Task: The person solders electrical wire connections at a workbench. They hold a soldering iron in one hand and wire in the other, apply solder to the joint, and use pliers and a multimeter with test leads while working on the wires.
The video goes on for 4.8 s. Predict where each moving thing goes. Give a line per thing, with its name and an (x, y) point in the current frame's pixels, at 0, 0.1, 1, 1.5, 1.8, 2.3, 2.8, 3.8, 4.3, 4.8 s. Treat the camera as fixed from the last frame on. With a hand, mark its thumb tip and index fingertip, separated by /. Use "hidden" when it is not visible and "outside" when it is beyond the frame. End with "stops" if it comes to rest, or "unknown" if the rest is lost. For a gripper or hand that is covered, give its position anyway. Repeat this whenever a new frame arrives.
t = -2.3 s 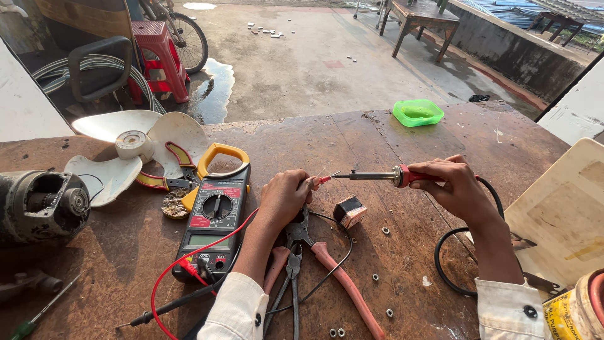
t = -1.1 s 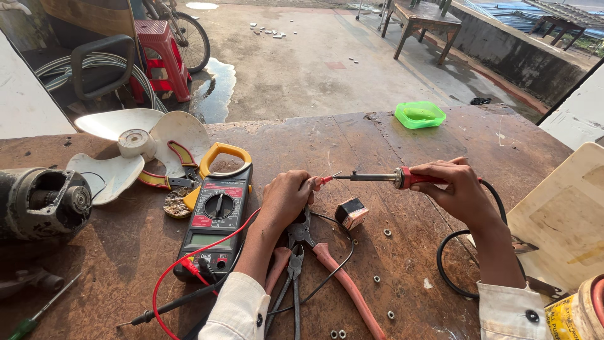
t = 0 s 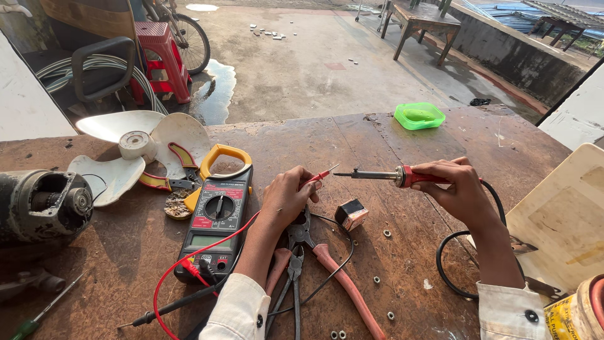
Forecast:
red multimeter test probe: (312, 180) (313, 180) (313, 187) (313, 187) (316, 188) stops
left hand: (318, 182)/(313, 184) (318, 182)/(313, 185) (319, 189)/(317, 185) (321, 189)/(318, 186) (325, 190)/(319, 193) (326, 189)/(318, 195) (326, 189)/(319, 196) (328, 190)/(323, 195) (325, 190)/(324, 193) (324, 186)/(321, 188)

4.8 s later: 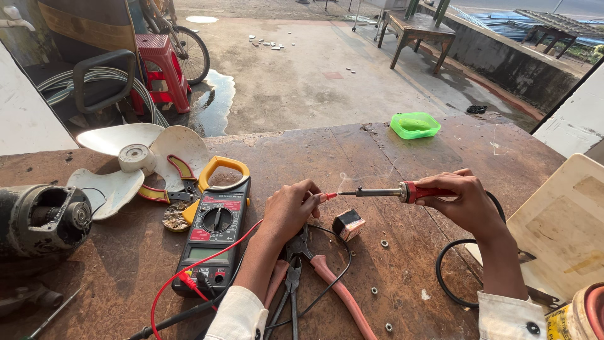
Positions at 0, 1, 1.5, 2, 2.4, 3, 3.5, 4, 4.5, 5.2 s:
red-handled soldering iron: (418, 193) (419, 191) (418, 192) (419, 193) (421, 192) (422, 192) (422, 192) (423, 192) (426, 182) (413, 184)
right hand: (418, 205)/(414, 183) (417, 204)/(415, 183) (420, 205)/(415, 183) (418, 204)/(414, 183) (423, 204)/(420, 181) (424, 204)/(419, 182) (424, 205)/(420, 184) (426, 202)/(424, 181) (427, 195)/(427, 173) (411, 192)/(414, 174)

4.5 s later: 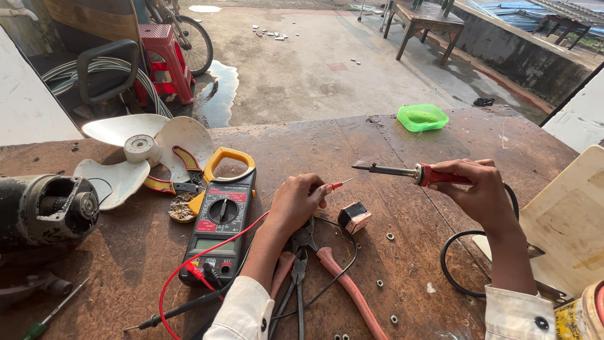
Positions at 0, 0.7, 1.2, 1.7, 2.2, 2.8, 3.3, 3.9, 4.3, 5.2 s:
red-handled soldering iron: (433, 176) (420, 177) (420, 182) stops
black multimeter test probe: (180, 309) (180, 309) (180, 309) (180, 309) (195, 291) (212, 270) (308, 206) (305, 173) (308, 180) (308, 180)
left hand: (328, 188)/(325, 192) (318, 185)/(317, 184) (300, 177)/(301, 180) (287, 151)/(298, 149) (213, 160)/(210, 159) (149, 223)/(145, 221) (233, 185)/(231, 186) (310, 171)/(309, 169) (302, 188)/(303, 178) (306, 186)/(301, 182)
right hand: (433, 188)/(433, 167) (416, 185)/(420, 167) (445, 179)/(435, 159) (452, 164)/(439, 168) (332, 219)/(325, 211) (248, 256)/(244, 245) (326, 207)/(322, 193) (316, 207)/(313, 200) (339, 166)/(335, 157) (339, 172)/(337, 166)

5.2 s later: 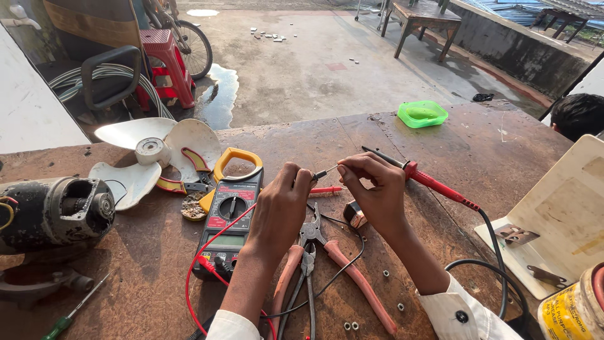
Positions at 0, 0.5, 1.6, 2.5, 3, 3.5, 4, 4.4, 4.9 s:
black multimeter test probe: (313, 178) (314, 180) (317, 185) (316, 186) (310, 187) (308, 190) (308, 194) stops
left hand: (310, 184)/(306, 180) (312, 184)/(311, 177) (317, 191)/(314, 184) (319, 191)/(314, 187) (312, 190)/(304, 187) (307, 191)/(301, 185) (302, 192)/(300, 186) stops
right hand: (342, 169)/(340, 163) (334, 174)/(332, 164) (339, 178)/(335, 171) (338, 178)/(336, 172) (333, 181)/(330, 172) (326, 193)/(325, 175) (319, 201)/(319, 186) (318, 202)/(314, 188) (315, 202)/(313, 188)

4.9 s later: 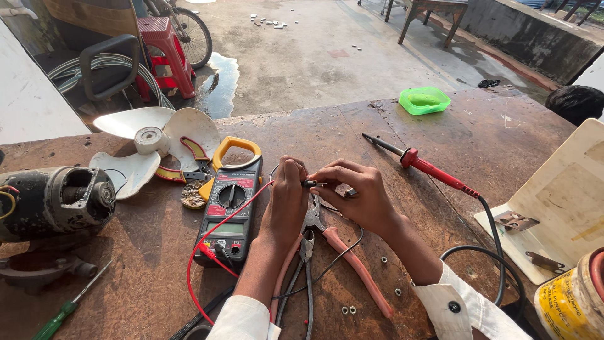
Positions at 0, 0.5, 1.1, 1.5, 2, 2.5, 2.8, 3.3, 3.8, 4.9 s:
red multimeter test probe: (320, 178) (320, 178) (320, 178) (320, 178) (320, 178) (320, 178) (320, 178) (320, 178) (310, 178) (278, 151)
black multimeter test probe: (306, 184) (307, 180) (308, 178) (312, 180) (311, 176) (303, 162) (306, 167) (311, 168) (292, 141) (323, 132)
small black and pink box: (352, 205) (352, 205) (352, 205) (352, 205) (352, 205) (357, 200) (350, 190) (354, 206) (357, 212) (357, 212)
left hand: (303, 184)/(300, 176) (314, 181)/(303, 174) (312, 179)/(301, 171) (320, 183)/(307, 176) (318, 178)/(307, 173) (305, 168)/(304, 155) (306, 170)/(305, 162) (305, 167)/(311, 168) (290, 139)/(297, 141) (320, 130)/(327, 126)
right hand: (315, 191)/(313, 177) (320, 181)/(321, 170) (320, 182)/(317, 168) (322, 181)/(320, 171) (332, 168)/(330, 158) (348, 200)/(355, 194) (344, 193)/(345, 178) (341, 206)/(348, 197) (325, 187)/(324, 175) (312, 158)/(310, 152)

